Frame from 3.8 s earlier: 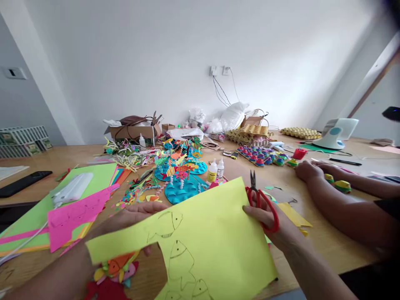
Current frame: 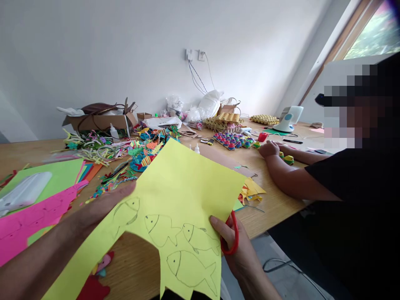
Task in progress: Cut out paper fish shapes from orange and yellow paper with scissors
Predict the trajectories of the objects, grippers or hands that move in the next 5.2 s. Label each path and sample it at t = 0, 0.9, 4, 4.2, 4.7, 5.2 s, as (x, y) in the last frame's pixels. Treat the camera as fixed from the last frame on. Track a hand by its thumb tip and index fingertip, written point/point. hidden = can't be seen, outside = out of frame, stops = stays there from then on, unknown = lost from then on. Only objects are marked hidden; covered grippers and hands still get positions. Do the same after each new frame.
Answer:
red-handled scissors: (233, 233) (225, 250) (187, 244) (192, 255) (202, 240) (189, 238)
yellow paper with fish drawings: (172, 221) (172, 209) (153, 190) (147, 184) (143, 189) (145, 189)
left hand: (145, 186)/(156, 186) (167, 211)/(168, 187) (144, 206)/(153, 189) (145, 191)/(148, 170) (140, 194)/(150, 173) (140, 193)/(151, 176)
right hand: (211, 217)/(205, 203) (207, 227)/(200, 227) (172, 235)/(175, 258) (184, 252)/(192, 268) (191, 246)/(209, 248) (173, 235)/(180, 255)

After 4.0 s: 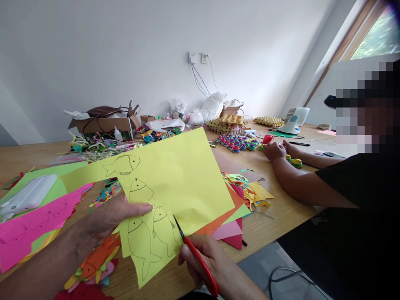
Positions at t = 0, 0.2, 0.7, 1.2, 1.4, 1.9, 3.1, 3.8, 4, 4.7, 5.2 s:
red-handled scissors: (195, 254) (201, 266) (211, 251) (198, 248) (196, 246) (193, 245) (187, 241) (186, 238) (185, 237) (182, 235) (181, 231)
yellow paper with fish drawings: (159, 196) (153, 190) (149, 195) (151, 194) (152, 194) (154, 200) (153, 208) (154, 211) (153, 211) (153, 215) (153, 215)
left hand: (150, 213)/(158, 194) (151, 197)/(154, 174) (146, 201)/(156, 178) (147, 199)/(157, 181) (151, 200)/(158, 175) (155, 209)/(167, 189) (158, 217)/(169, 195) (160, 223)/(171, 203) (159, 226)/(171, 207) (160, 229)/(172, 213) (162, 234)/(174, 218)
right hand: (179, 244)/(182, 269) (192, 263)/(200, 280) (200, 257)/(219, 260) (181, 245)/(189, 267) (178, 240)/(185, 267) (177, 234)/(195, 273) (171, 230)/(174, 255) (170, 227)/(171, 251) (169, 225)/(174, 249) (168, 225)/(168, 248) (169, 221)/(163, 243)

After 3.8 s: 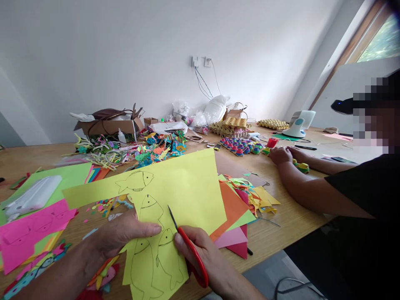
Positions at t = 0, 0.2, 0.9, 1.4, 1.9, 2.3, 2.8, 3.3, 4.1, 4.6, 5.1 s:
red-handled scissors: (189, 246) (188, 244) (185, 242) (184, 237) (182, 238) (184, 237) (183, 234) (179, 232) (176, 228) (177, 223) (175, 220)
yellow paper with fish drawings: (156, 215) (156, 215) (155, 219) (155, 220) (155, 221) (153, 223) (152, 225) (152, 229) (154, 235) (154, 239) (155, 239)
left hand: (162, 229)/(174, 207) (162, 231)/(173, 212) (163, 235)/(175, 218) (164, 240)/(176, 223) (161, 201)/(169, 200) (161, 200)/(169, 199) (162, 202)/(165, 207) (162, 205)/(168, 210) (162, 212)/(170, 211) (165, 216)/(173, 214) (168, 216)/(172, 218)
right hand: (173, 233)/(174, 258) (172, 232)/(177, 257) (171, 232)/(170, 255) (172, 226)/(165, 250) (169, 230)/(164, 249) (172, 228)/(156, 243) (171, 222)/(154, 243) (168, 221)/(149, 238) (163, 220)/(151, 233) (164, 213)/(161, 231) (165, 210)/(166, 228)

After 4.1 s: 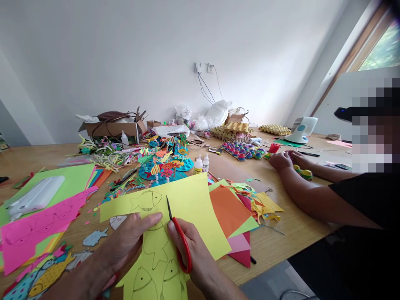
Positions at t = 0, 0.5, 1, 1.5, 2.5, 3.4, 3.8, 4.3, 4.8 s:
red-handled scissors: (179, 233) (179, 228) (177, 225) (179, 224) (221, 221) (254, 207) (201, 208) (205, 210) (202, 209)
yellow paper with fish drawings: (156, 240) (156, 243) (158, 243) (158, 247) hidden (161, 243) (158, 251) (167, 246) (166, 196)
blank yellow paper piece: hidden hidden hidden (209, 237) (199, 235) (229, 213) stops
left hand: (165, 216)/(173, 215) (168, 220)/(175, 219) (170, 220)/(174, 223) (170, 223)/(172, 228) unknown
right hand: (167, 225)/(154, 238) (167, 217)/(163, 236) (168, 214)/(168, 232) (171, 209)/(171, 231) (226, 226)/(222, 224) (250, 212)/(254, 217) (187, 217)/(197, 212) (194, 219)/(201, 217) (189, 201)/(186, 197)

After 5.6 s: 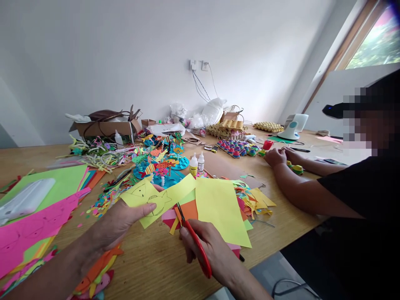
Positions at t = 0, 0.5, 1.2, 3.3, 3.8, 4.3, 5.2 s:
red-handled scissors: (193, 238) (190, 237) (188, 235) (189, 207) (220, 205) (243, 216) (252, 212)
yellow paper with fish drawings: (152, 198) (149, 200) (150, 206) hidden (140, 234) (141, 239) (142, 248)
small yellow paper strip: hidden hidden (176, 197) (181, 200) (190, 210) stops
stack of orange and colored paper: (190, 212) (190, 212) (190, 212) (190, 212) (190, 212) (190, 212) (200, 233)
left hand: (159, 201)/(164, 186) (158, 202)/(163, 186) (160, 210)/(167, 193) unknown
right hand: (178, 226)/(185, 249) (176, 226)/(184, 250) (175, 227)/(182, 246) (193, 211)/(190, 210) (221, 210)/(220, 206) (242, 218)/(244, 217) (243, 213)/(246, 214)

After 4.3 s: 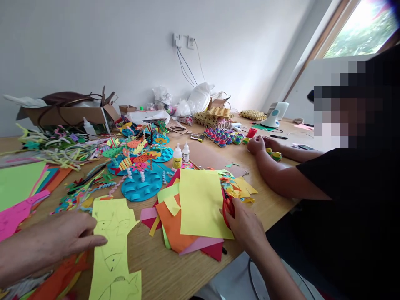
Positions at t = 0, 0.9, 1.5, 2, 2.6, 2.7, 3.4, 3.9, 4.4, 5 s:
red-handled scissors: (227, 207) (235, 203) (230, 207) (222, 223) (158, 265) (161, 261) (161, 219) (159, 223) (159, 244) (156, 247)
yellow paper with fish drawings: (112, 247) (115, 256) (115, 256) (116, 259) (117, 262) (117, 262) (141, 210) (125, 191) (121, 223) (126, 226)
blank yellow paper piece: (202, 203) (205, 202) (201, 204) (185, 209) stops
stack of orange and colored paper: (178, 229) (180, 233) (186, 238) (219, 207) stops
right hand: (226, 209)/(228, 208) (227, 205)/(230, 206) (222, 210)/(228, 210) (208, 227)/(216, 228) (163, 274)/(162, 271) (164, 270)/(163, 267) (139, 233)/(155, 219) (143, 218)/(153, 226) (149, 248)/(164, 252) (147, 249)/(163, 254)

